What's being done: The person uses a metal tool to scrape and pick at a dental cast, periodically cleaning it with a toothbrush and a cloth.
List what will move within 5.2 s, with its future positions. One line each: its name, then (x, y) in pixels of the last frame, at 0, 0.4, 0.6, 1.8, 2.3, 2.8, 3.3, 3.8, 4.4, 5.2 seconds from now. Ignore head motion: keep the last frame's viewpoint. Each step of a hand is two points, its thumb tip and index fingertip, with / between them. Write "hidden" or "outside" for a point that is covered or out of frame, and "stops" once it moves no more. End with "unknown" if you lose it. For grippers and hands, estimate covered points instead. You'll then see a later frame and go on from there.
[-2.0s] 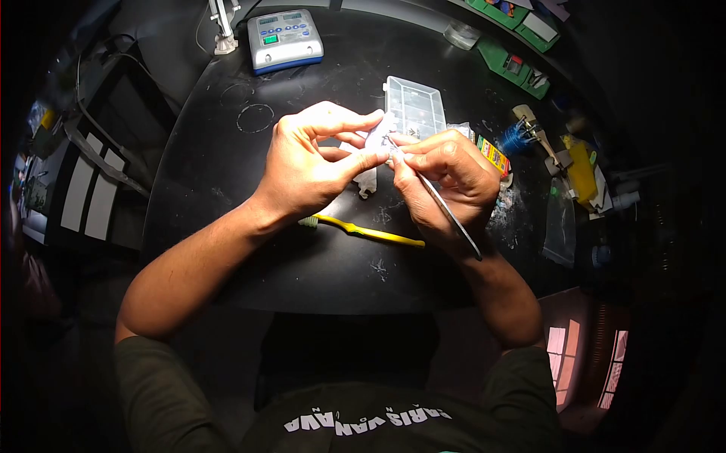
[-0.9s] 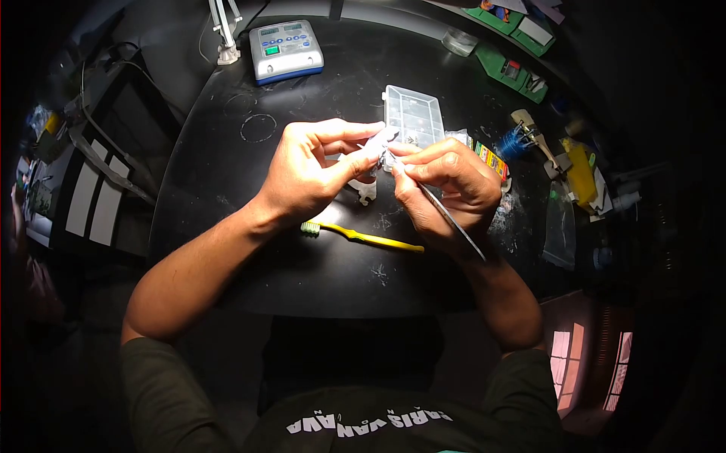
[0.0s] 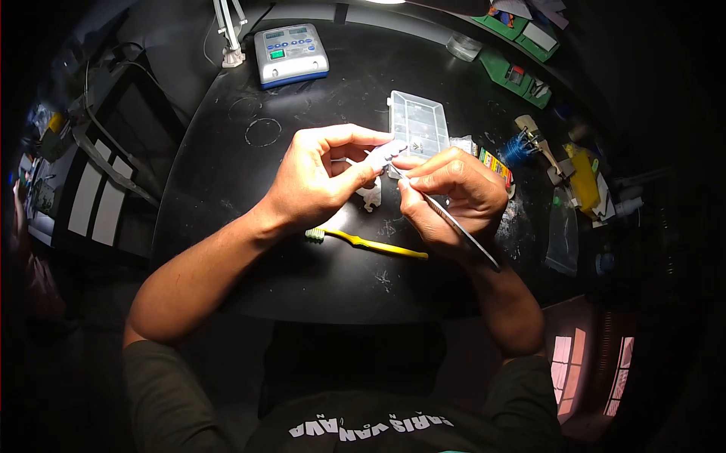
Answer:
pale blue dental cast: (386, 153) (388, 155) (386, 156) (385, 153) (383, 163) (382, 167) (385, 154) (370, 139) (346, 110) (348, 118)
metal scalpel tool: (446, 216) (443, 215) (442, 213) (446, 211) (448, 213) (446, 221) (445, 211) (455, 195) (402, 245) (425, 194)
yellow toothbrush: (366, 243) (366, 243) (366, 243) (366, 243) (366, 243) (366, 243) (366, 243) (366, 243) (352, 239) (404, 161)
left hand: (382, 169)/(391, 142) (379, 165)/(387, 143) (380, 162)/(389, 141) (376, 160)/(393, 142) (376, 155)/(396, 141) (375, 152)/(395, 144) (376, 152)/(392, 137) (366, 139)/(375, 123) (353, 123)/(349, 95) (368, 141)/(356, 97)
right hand: (406, 185)/(416, 187) (402, 185)/(411, 184) (401, 184)/(410, 183) (406, 180)/(412, 180) (406, 183)/(418, 184) (406, 184)/(418, 188) (416, 173)/(426, 179) (419, 156)/(429, 157) (361, 238)/(373, 225) (402, 172)/(403, 173)

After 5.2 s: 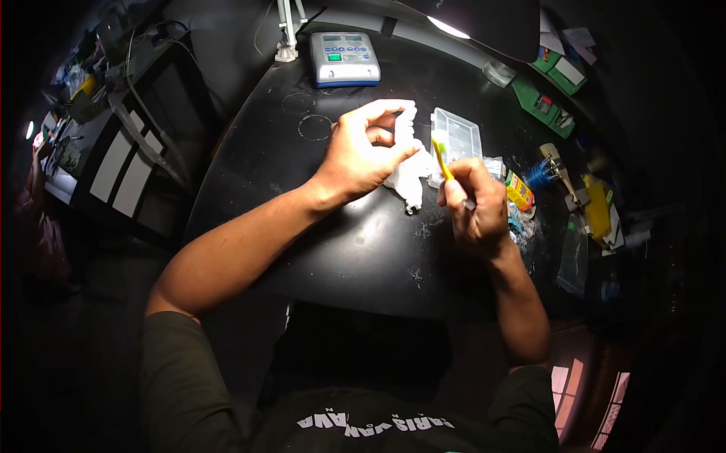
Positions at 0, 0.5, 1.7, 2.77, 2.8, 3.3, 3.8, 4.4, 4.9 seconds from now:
pale blue dental cast: (405, 127) (413, 146) (408, 131) (384, 115) (385, 116) (415, 147) (410, 138) (405, 120) (412, 134)
metal scalpel tool: (465, 202) (467, 191) (439, 229) (425, 235) (423, 233) (469, 189) (471, 190) (432, 237) (486, 206)
yellow toothbrush: (447, 172) (439, 168) (409, 252) (401, 230) (406, 225) (445, 165) (448, 166) (413, 252) (421, 253)
left hand: (421, 149)/(412, 109) (419, 163)/(429, 128) (417, 153)/(412, 114) (393, 127)/(388, 98) (393, 128)/(389, 99) (425, 164)/(430, 136) (418, 156)/(421, 125) (412, 130)/(412, 110) (426, 160)/(419, 118)
right hand: (447, 180)/(448, 181) (447, 169)/(442, 180) (411, 230)/(421, 207) (422, 240)/(416, 231) (425, 235)/(419, 226) (449, 176)/(452, 175) (459, 179)/(457, 174) (413, 248)/(434, 242) (516, 198)/(455, 178)

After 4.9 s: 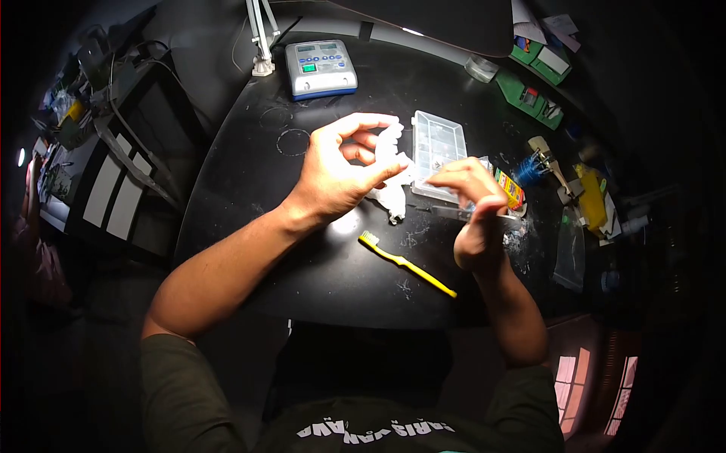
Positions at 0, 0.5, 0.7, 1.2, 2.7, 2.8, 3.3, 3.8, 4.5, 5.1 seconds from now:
pale blue dental cast: (388, 143) (396, 154) (398, 155) (393, 145) (402, 151) (403, 152) (416, 172) (415, 177) (404, 154) (378, 162)
metal scalpel tool: (467, 214) (472, 217) (472, 215) (462, 215) (452, 221) (454, 223) (483, 222) (480, 225) (475, 203) (467, 210)
left hand: (404, 169)/(394, 125) (409, 179)/(403, 134) (410, 181)/(404, 137) (406, 173)/(398, 127) (411, 176)/(408, 127) (412, 179)/(407, 130) (421, 203)/(411, 146) (424, 205)/(412, 152) (407, 167)/(403, 128) (369, 166)/(401, 147)
right hand: (497, 205)/(435, 186) (439, 184)/(453, 178) (439, 183)/(451, 174) (427, 189)/(434, 180) (427, 195)/(435, 180) (429, 193)/(438, 179) (447, 190)/(457, 187) (437, 194)/(452, 194) (439, 175)/(451, 171) (432, 171)/(441, 163)

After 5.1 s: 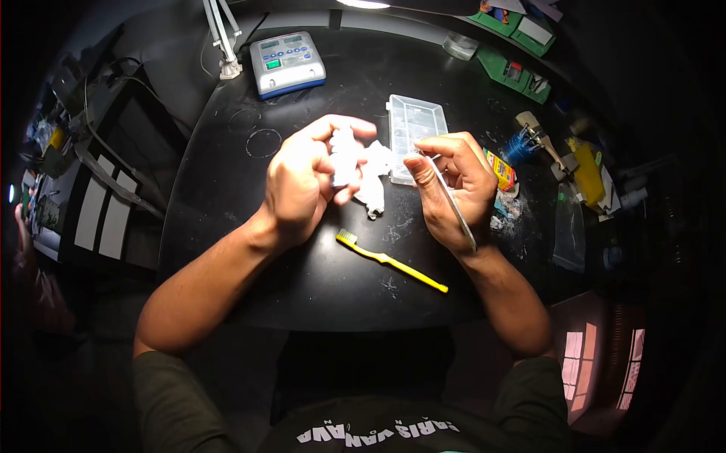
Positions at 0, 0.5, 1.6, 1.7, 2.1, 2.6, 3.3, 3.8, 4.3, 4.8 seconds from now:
pale blue dental cast: (343, 155) (366, 323) (356, 158) (364, 159) (371, 160) (375, 167) stops
metal scalpel tool: (448, 198) (454, 200) (452, 198) (447, 201) (430, 195) (441, 207) (441, 211) stops
left hand: (332, 162)/(368, 136) (353, 374)/(391, 354) (364, 180)/(369, 130) (373, 181)/(375, 128) (387, 187)/(382, 129) (393, 200)/(390, 139) (390, 204)/(393, 141) stops
right hand: (405, 159)/(415, 149) (412, 153)/(412, 154) (420, 164)/(422, 140) (413, 168)/(420, 146) (394, 174)/(400, 158) (401, 188)/(410, 183) (400, 190)/(410, 185) (399, 193)/(408, 188) stops

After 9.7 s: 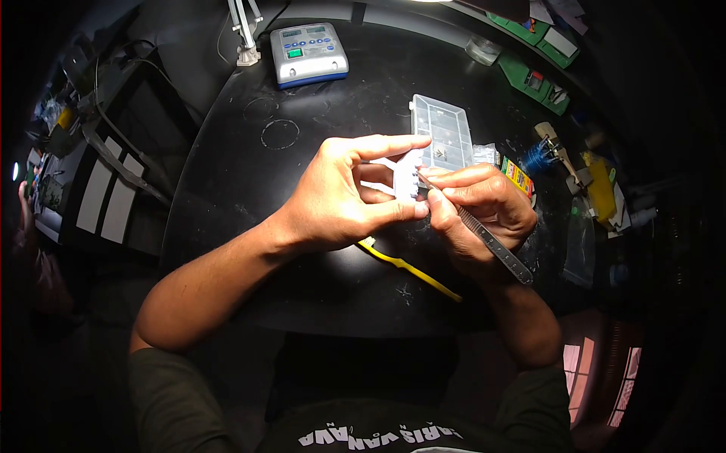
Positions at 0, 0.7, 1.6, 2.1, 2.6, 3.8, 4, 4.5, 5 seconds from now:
pale blue dental cast: (406, 176) (406, 178) (401, 184) (400, 184) (372, 134) (389, 163) (390, 167) (373, 145) (388, 171)
metal scalpel tool: (474, 225) (476, 227) (474, 229) (473, 231) (462, 212) (439, 209) (434, 209) (417, 247) (440, 220)
yellow toothbrush: (406, 266) (406, 266) (406, 266) (406, 266) (406, 266) (411, 176) (413, 176) (396, 226) (413, 182)
left hand: (418, 212)/(427, 142) (414, 214)/(425, 147) (411, 221)/(427, 155) (405, 222)/(425, 159) (392, 168)/(386, 109) (394, 192)/(404, 142) (394, 192)/(402, 143) (383, 169)/(391, 119) (391, 198)/(406, 145)
right hand: (431, 200)/(447, 195) (429, 204)/(444, 198) (425, 209)/(440, 202) (426, 210)/(441, 209) (423, 185)/(430, 182) (418, 192)/(426, 187) (422, 190)/(432, 187) (407, 236)/(415, 230) (416, 193)/(425, 187)

